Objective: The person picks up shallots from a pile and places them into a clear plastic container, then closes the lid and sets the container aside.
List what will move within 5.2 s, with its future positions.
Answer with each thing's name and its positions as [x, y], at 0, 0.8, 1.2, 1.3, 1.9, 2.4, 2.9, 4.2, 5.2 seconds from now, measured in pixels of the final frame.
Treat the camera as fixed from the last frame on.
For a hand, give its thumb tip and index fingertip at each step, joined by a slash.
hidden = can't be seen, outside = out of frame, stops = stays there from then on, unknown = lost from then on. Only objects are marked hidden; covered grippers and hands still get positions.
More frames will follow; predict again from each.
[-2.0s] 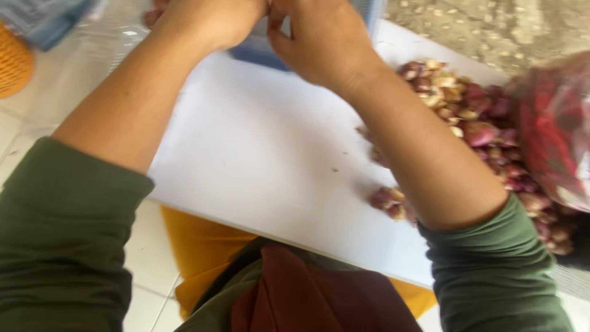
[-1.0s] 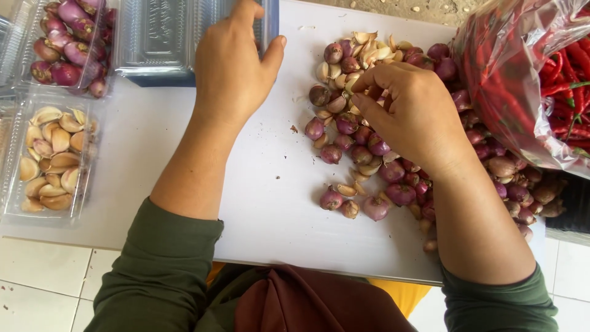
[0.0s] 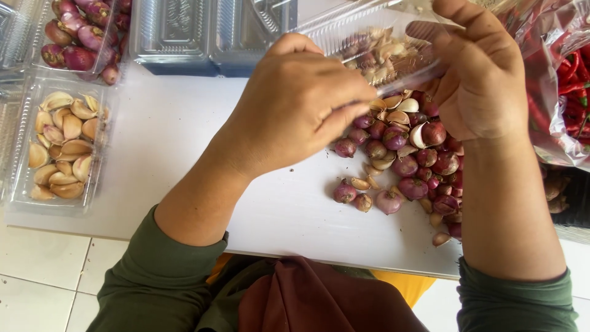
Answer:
clear plastic clamshell container: [383, 51] [277, 191] [276, 183] [277, 180] [271, 174] [268, 177] [261, 181] [269, 177] [270, 168]
left hand: [369, 104]/[370, 106] [291, 136]/[305, 129] [266, 131]/[282, 135] [275, 125]/[288, 129] [300, 118]/[279, 130] [297, 118]/[263, 130] [290, 127]/[280, 129] [293, 118]/[278, 126] [314, 188]/[312, 172]
right hand: [438, 40]/[437, 7] [354, 135]/[344, 120] [360, 188]/[362, 177] [365, 189]/[361, 185] [369, 189]/[359, 183] [345, 219]/[357, 197] [352, 192]/[355, 199] [379, 223]/[386, 200] [397, 152]/[403, 125]

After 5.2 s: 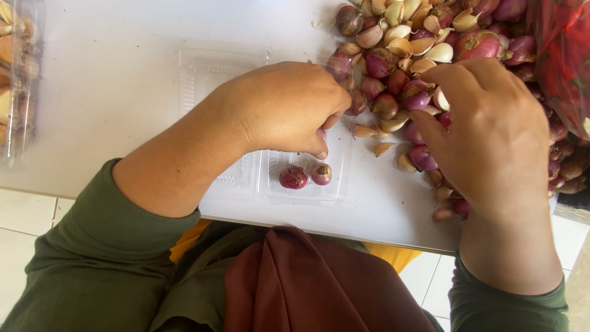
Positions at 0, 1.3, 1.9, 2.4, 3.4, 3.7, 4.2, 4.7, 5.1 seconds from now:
round purple shallot: [321, 135] [328, 107] [326, 104] [327, 104] [323, 101] [325, 98] stops
brownish red shallot: [385, 105] [385, 105] [385, 105] [383, 112] [342, 158] [303, 148] stops
left hand: [315, 150]/[315, 131] [315, 97]/[322, 111] [308, 95]/[324, 113] [305, 94]/[322, 113] [305, 89]/[319, 108] [307, 91]/[322, 97] [314, 100]/[315, 98] [323, 106]/[319, 95] [323, 105]/[321, 96]
right hand: [422, 113]/[438, 78] [413, 103]/[409, 92] [387, 122]/[383, 80] [367, 126]/[400, 95] [339, 173]/[334, 144] [320, 153]/[313, 138] [420, 99]/[416, 94] [448, 136]/[454, 124] [452, 130]/[447, 112]

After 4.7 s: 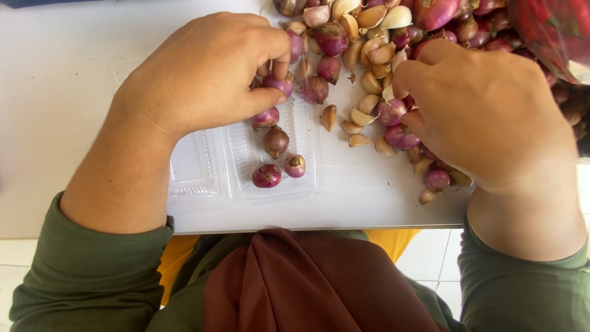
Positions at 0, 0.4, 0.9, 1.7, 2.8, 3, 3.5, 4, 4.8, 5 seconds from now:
round purple shallot: [277, 86] [278, 84] [279, 87] hidden hidden hidden hidden [266, 79] stops
small dark red shallot: hidden hidden [303, 135] [270, 122] stops
round rosy shallot: [314, 89] [314, 89] [314, 89] [314, 89] [314, 89] [317, 93] [330, 78] [234, 138] [235, 131] [233, 133]
left hand: [277, 98]/[270, 87] [277, 96]/[272, 87] [281, 93]/[266, 83] [276, 93]/[271, 88] [272, 91]/[272, 89] [273, 90]/[273, 88] [271, 91]/[269, 90] [253, 95]/[266, 92] [244, 135]/[227, 117] [254, 117]/[227, 112]
right hand: [420, 104]/[425, 90] [423, 97]/[416, 78] [302, 133]/[297, 125] [342, 82]/[331, 62] [347, 80]/[332, 73] [324, 111]/[322, 83] [338, 98]/[343, 69] [280, 130]/[273, 115] [339, 70]/[347, 30] [336, 65]/[346, 24]

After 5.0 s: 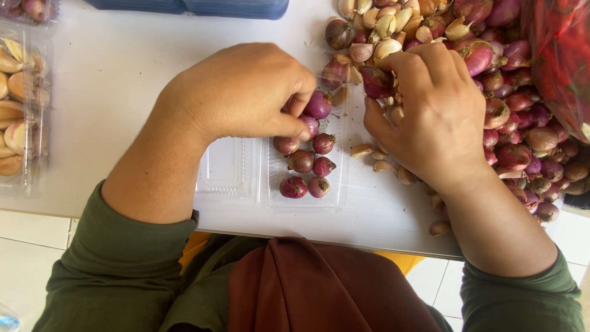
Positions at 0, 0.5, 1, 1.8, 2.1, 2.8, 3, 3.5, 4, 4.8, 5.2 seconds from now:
large magenta shallot: [376, 82] [331, 125] stops
left hand: [298, 133]/[276, 125] [310, 112]/[318, 98] [311, 109]/[323, 99] [322, 100]/[317, 102] [318, 98]/[318, 95] [315, 104]/[315, 106] [286, 161]/[277, 135] [280, 151]/[262, 145] [285, 142]/[275, 152] [279, 153]/[268, 151] [281, 148]/[269, 151]
right hand: [377, 97]/[394, 64] [341, 137]/[331, 100] [345, 127]/[323, 125] [327, 133]/[331, 116] [325, 129]/[338, 120] [352, 106]/[347, 99] [369, 105]/[360, 99] [334, 159]/[332, 153] [327, 170]/[329, 163] [325, 174]/[325, 158] [326, 171]/[324, 160]

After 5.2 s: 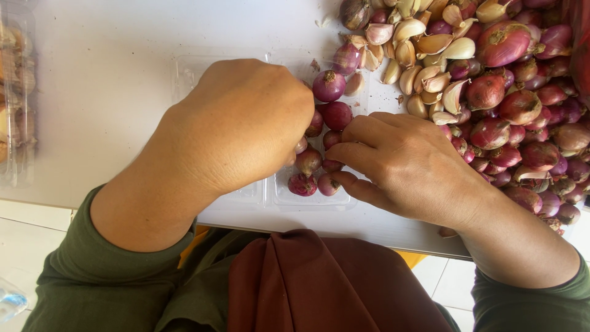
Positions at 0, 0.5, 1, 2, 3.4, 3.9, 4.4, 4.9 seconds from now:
small pointed red shallot: [333, 164] [332, 164] [333, 165] hidden hidden [339, 164] [345, 162] [345, 162]
left hand: [285, 140]/[272, 143] [295, 151]/[253, 146] [293, 133]/[270, 140] [291, 133]/[270, 123] [290, 142]/[266, 138] [300, 159]/[292, 162] [296, 93]/[307, 92] [295, 100]/[299, 110]
right hand: [334, 166]/[332, 154] [333, 164]/[333, 155] [333, 163]/[340, 158] [316, 166]/[313, 174] [347, 164]/[335, 158] [350, 146]/[341, 148] [358, 119]/[352, 105] [360, 115]/[349, 104]

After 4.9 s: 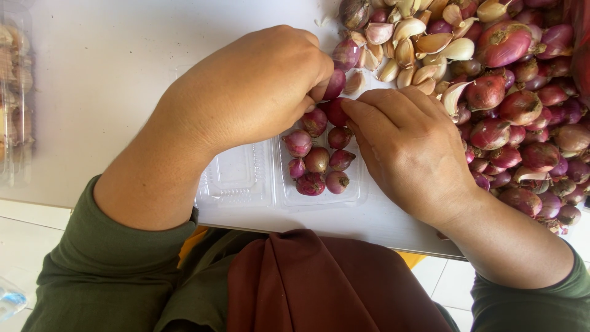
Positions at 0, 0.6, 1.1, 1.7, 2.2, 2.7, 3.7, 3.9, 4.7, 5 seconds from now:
clear plastic clamshell container: [271, 132] [271, 132] [271, 132] [271, 132] [271, 132] [271, 132] [271, 132] [273, 136] [285, 152] [296, 160]
dark red round shallot: [310, 184] [310, 184] [310, 184] [310, 184] [310, 184] [310, 184] [310, 184] [310, 184] [337, 195] [349, 199]
small pale pink shallot: [336, 182] [336, 182] [336, 182] [336, 182] [336, 182] [336, 182] [336, 182] [336, 182] [362, 183] [372, 184]
brownish red shallot: [316, 160] [316, 160] [316, 160] [316, 160] [316, 160] [316, 160] [316, 160] [316, 160] [338, 167] [345, 170]
pinkish purple shallot: [313, 122] [313, 122] [313, 122] [313, 122] [313, 122] [313, 122] [313, 122] [313, 122] [327, 125] [328, 130]
small dark red shallot: [339, 137] [339, 137] [339, 137] [339, 137] [339, 137] [339, 137] [339, 137] [339, 137] [359, 137] [362, 138]
small pointed red shallot: [341, 160] [341, 160] [341, 160] [341, 160] [341, 160] [341, 160] [341, 160] [341, 160] [360, 159] [366, 159]
round rosy shallot: [297, 142] [297, 142] [297, 142] [297, 142] [297, 142] [297, 142] [297, 142] [297, 142] [315, 152] [319, 158]
large magenta shallot: [338, 112] [338, 112] [338, 112] [338, 112] [338, 112] [338, 112] [338, 112] [338, 112] [352, 113] [352, 115]
small slender pink shallot: [296, 168] [296, 168] [296, 168] [296, 168] [296, 168] [296, 168] [296, 168] [296, 168] [319, 178] [326, 183]
left hand: [292, 98]/[296, 107] [326, 76]/[324, 54] [328, 74]/[317, 71] [333, 83]/[326, 70] [331, 86]/[323, 71] [321, 90]/[314, 66] [313, 116]/[313, 115] [298, 81]/[293, 87] [243, 82]/[252, 67] [290, 32]/[240, 71]
right hand: [357, 113]/[345, 102] [456, 60]/[448, 56] [391, 70]/[377, 24] [396, 77]/[384, 8] [405, 53]/[379, 8] [369, 88]/[379, 99] [340, 150]/[324, 140] [392, 78]/[380, 77] [384, 110]/[377, 90] [386, 102]/[376, 89]

